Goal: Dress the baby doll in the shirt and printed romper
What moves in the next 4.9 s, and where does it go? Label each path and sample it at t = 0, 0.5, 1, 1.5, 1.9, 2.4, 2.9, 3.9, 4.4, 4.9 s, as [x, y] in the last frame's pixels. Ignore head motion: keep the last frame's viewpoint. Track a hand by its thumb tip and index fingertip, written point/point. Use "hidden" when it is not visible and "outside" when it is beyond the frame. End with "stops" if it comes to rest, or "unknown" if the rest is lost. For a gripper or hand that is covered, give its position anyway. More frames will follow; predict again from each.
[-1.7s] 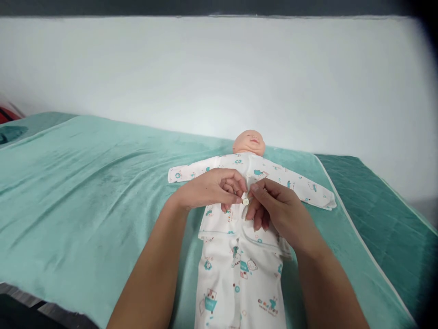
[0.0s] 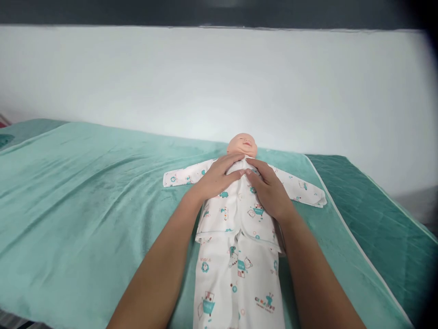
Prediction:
white printed romper: [237, 276] [237, 276] [237, 276] [237, 276] [237, 276] [237, 276] [237, 276] [235, 297] [239, 293] [241, 292]
left hand: [244, 171]/[250, 156] [242, 170]/[248, 155] [243, 173]/[248, 156] [216, 170]/[219, 158] [171, 192]/[171, 175] [158, 187]/[165, 170] [170, 224]/[176, 207] outside outside outside
right hand: [248, 170]/[245, 159] [248, 173]/[246, 159] [243, 177]/[245, 160] [262, 171]/[258, 162] [296, 204]/[303, 190] [302, 211]/[315, 199] [301, 227]/[313, 211] outside outside outside

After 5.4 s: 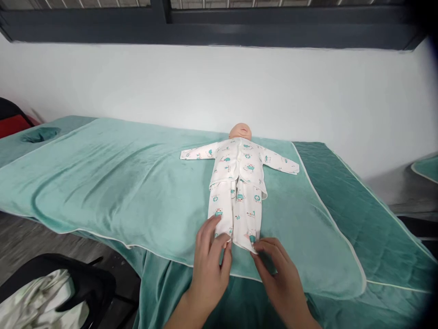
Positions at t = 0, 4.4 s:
crumpled cream baby clothes: [41, 303] [326, 213]
left hand: [223, 246]/[230, 239] [224, 260]/[229, 240]
right hand: [257, 254]/[254, 249] [314, 227]/[336, 191]

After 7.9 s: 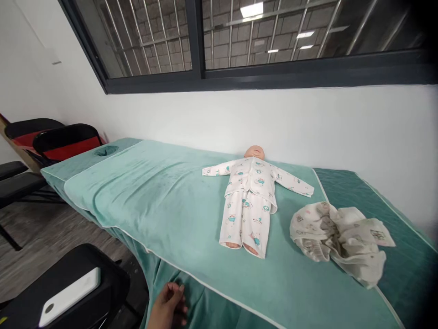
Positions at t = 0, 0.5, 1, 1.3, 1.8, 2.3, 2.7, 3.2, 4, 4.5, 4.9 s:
left hand: [187, 282]/[180, 293] [219, 202]/[219, 205] [252, 155]/[257, 154] [249, 155]/[253, 154] [249, 155]/[254, 155] stops

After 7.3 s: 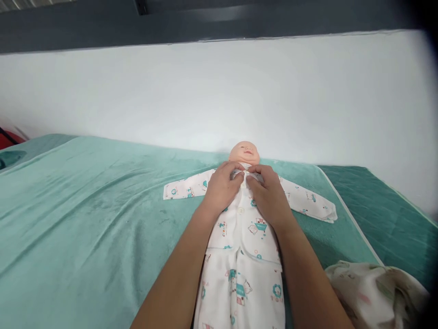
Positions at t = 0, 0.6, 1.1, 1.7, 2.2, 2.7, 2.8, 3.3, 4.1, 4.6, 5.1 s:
left hand: [240, 173]/[247, 171] [241, 172]/[246, 170] [240, 173]/[249, 170] [241, 186]/[246, 186] [241, 191]/[245, 189] [242, 192]/[244, 192] [242, 192]/[244, 192] [240, 192]/[244, 194] [238, 191]/[241, 194] [241, 192]/[245, 191] [239, 191]/[245, 187]
right hand: [253, 177]/[249, 170] [249, 174]/[248, 172] [254, 169]/[252, 167] [252, 180]/[248, 170] [252, 195]/[250, 190] [249, 194]/[249, 194] [249, 193]/[248, 193] [247, 192]/[246, 190] stops

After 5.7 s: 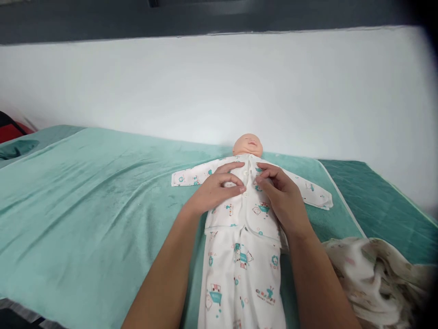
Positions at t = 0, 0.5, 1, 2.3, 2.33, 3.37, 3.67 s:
white printed baby shirt: [247, 191] [245, 190] [246, 191] [245, 190] [238, 195] [212, 188] [209, 186]
left hand: [246, 188]/[246, 192] [246, 196]/[247, 199] [244, 193]/[247, 198] [247, 193]/[243, 194] [244, 187]/[240, 190] [203, 166]/[199, 169] [197, 176]/[193, 173]
right hand: [258, 179]/[259, 181] [249, 199]/[249, 201] [249, 198]/[249, 201] [263, 181]/[260, 182] [273, 178]/[268, 176] [284, 178]/[287, 180] [291, 186]/[297, 183]

